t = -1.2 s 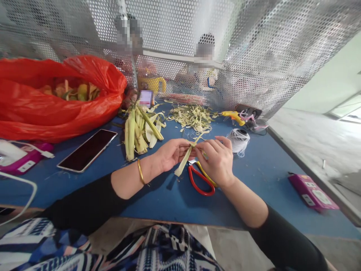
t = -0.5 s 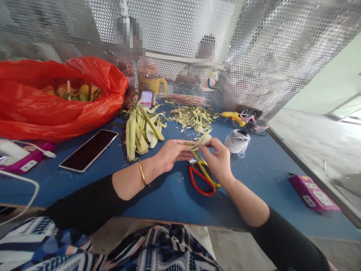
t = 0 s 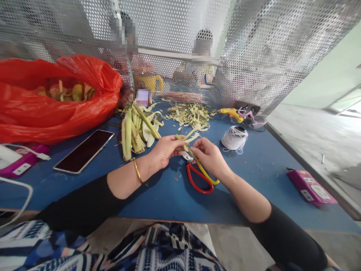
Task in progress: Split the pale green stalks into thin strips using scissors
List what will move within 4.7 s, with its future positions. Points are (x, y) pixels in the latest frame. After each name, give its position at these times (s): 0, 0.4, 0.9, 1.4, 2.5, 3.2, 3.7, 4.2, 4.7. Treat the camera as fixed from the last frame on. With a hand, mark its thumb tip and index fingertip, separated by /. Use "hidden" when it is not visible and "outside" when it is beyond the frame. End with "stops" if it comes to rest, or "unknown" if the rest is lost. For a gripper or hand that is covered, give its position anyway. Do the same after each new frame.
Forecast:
knotted pale green corn husk strips: (186, 142) (187, 142) (192, 147) (188, 146) (191, 146) (196, 160) (200, 163) (192, 151) (193, 151)
left hand: (187, 143)/(188, 139) (190, 146)/(189, 144) (196, 153)/(197, 153) (190, 146)/(185, 143) (192, 152)/(188, 147) (194, 165)/(194, 168) (202, 171)/(195, 174) (198, 156)/(192, 161) (197, 155)/(193, 160)
right hand: (191, 148)/(192, 150) (194, 147)/(187, 149) (196, 144)/(199, 152) (198, 146)/(196, 145) (192, 148)/(196, 152) (193, 150)/(196, 153) (198, 141)/(200, 146) (195, 141)/(200, 147) (198, 137)/(202, 143)

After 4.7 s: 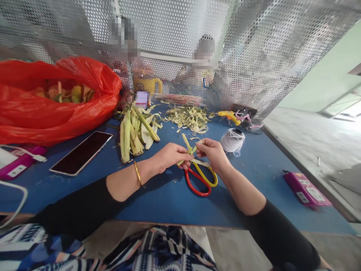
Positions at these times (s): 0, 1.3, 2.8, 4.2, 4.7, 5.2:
knotted pale green corn husk strips: (191, 154) (181, 139) (190, 161) (190, 158) (186, 140) (185, 142)
left hand: (195, 158)/(191, 162) (184, 139)/(184, 138) (199, 166)/(191, 169) (194, 157)/(192, 163) (190, 144)/(194, 143) (190, 145)/(191, 142)
right hand: (197, 140)/(200, 146) (181, 159)/(183, 165) (189, 151)/(190, 155) (194, 142)/(196, 148) (202, 136)/(203, 147) (181, 155)/(187, 164)

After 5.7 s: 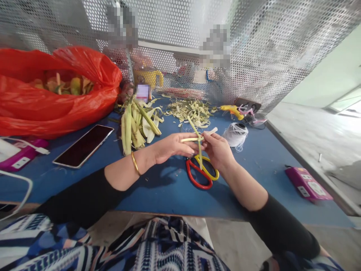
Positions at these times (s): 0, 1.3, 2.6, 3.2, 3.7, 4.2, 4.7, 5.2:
knotted pale green corn husk strips: (200, 139) (192, 144) (191, 142) (191, 140) (190, 134) (193, 140) (185, 134) (197, 143)
left hand: (197, 153)/(203, 140) (193, 141)/(193, 150) (191, 143)/(191, 152) (192, 140)/(192, 144) (196, 141)/(194, 141) (196, 143)/(195, 142) (187, 136)/(186, 136) (194, 146)/(195, 148)
right hand: (201, 132)/(202, 137) (198, 131)/(198, 144) (198, 141)/(198, 143) (193, 142)/(194, 148) (189, 147)/(183, 151) (196, 139)/(197, 139) (195, 155)/(179, 145) (199, 138)/(202, 145)

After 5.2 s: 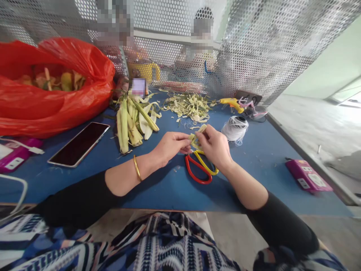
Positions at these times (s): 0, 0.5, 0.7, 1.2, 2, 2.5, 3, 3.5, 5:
knotted pale green corn husk strips: (196, 138) (192, 138) (192, 138) (186, 138) (188, 137) (189, 138) (187, 137) (188, 138) (190, 141)
left hand: (193, 141)/(194, 143) (193, 142)/(193, 142) (193, 143)/(192, 142) (187, 139)/(184, 134) (191, 139)/(187, 136) (189, 142)/(188, 137) (188, 141)/(187, 138) (188, 140)/(186, 137) (190, 146)/(192, 143)
right hand: (198, 133)/(201, 140) (194, 134)/(196, 143) (193, 134)/(197, 143) (189, 143)/(187, 139) (196, 130)/(196, 136) (193, 134)/(193, 139) (191, 137)/(191, 140) (194, 140)/(194, 143) (190, 141)/(192, 139)

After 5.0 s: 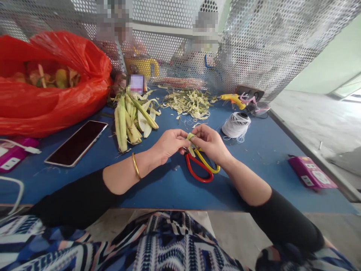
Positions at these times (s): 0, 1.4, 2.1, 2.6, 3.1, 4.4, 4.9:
knotted pale green corn husk strips: (191, 139) (193, 151) (197, 151) (188, 131) (186, 131) (186, 133) (184, 133)
left hand: (191, 144)/(192, 141) (193, 156)/(194, 153) (202, 159)/(197, 162) (195, 139)/(192, 138) (188, 138)/(188, 138) (191, 135)/(191, 134) (193, 131)/(189, 134)
right hand: (190, 138)/(192, 136) (190, 143)/(194, 145) (195, 128)/(202, 134) (196, 132)/(196, 135) (186, 142)/(184, 144) (184, 150)/(181, 154) (190, 136)/(195, 147)

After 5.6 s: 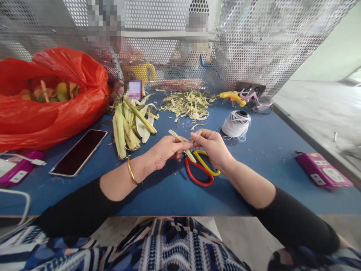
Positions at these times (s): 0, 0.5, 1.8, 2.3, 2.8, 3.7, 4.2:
knotted pale green corn husk strips: (187, 145) (189, 149) (192, 145) (185, 132) (185, 134) (183, 137) (181, 133)
left hand: (196, 143)/(189, 149) (194, 152)/(193, 153) (196, 144)/(194, 150) (192, 135)/(189, 134) (193, 138)/(188, 134) (192, 136)/(187, 140) (189, 132)/(185, 136)
right hand: (188, 132)/(195, 142) (192, 134)/(194, 138) (189, 134)/(193, 141) (199, 127)/(199, 136) (186, 144)/(191, 153) (186, 143)/(192, 153) (186, 140)/(191, 151)

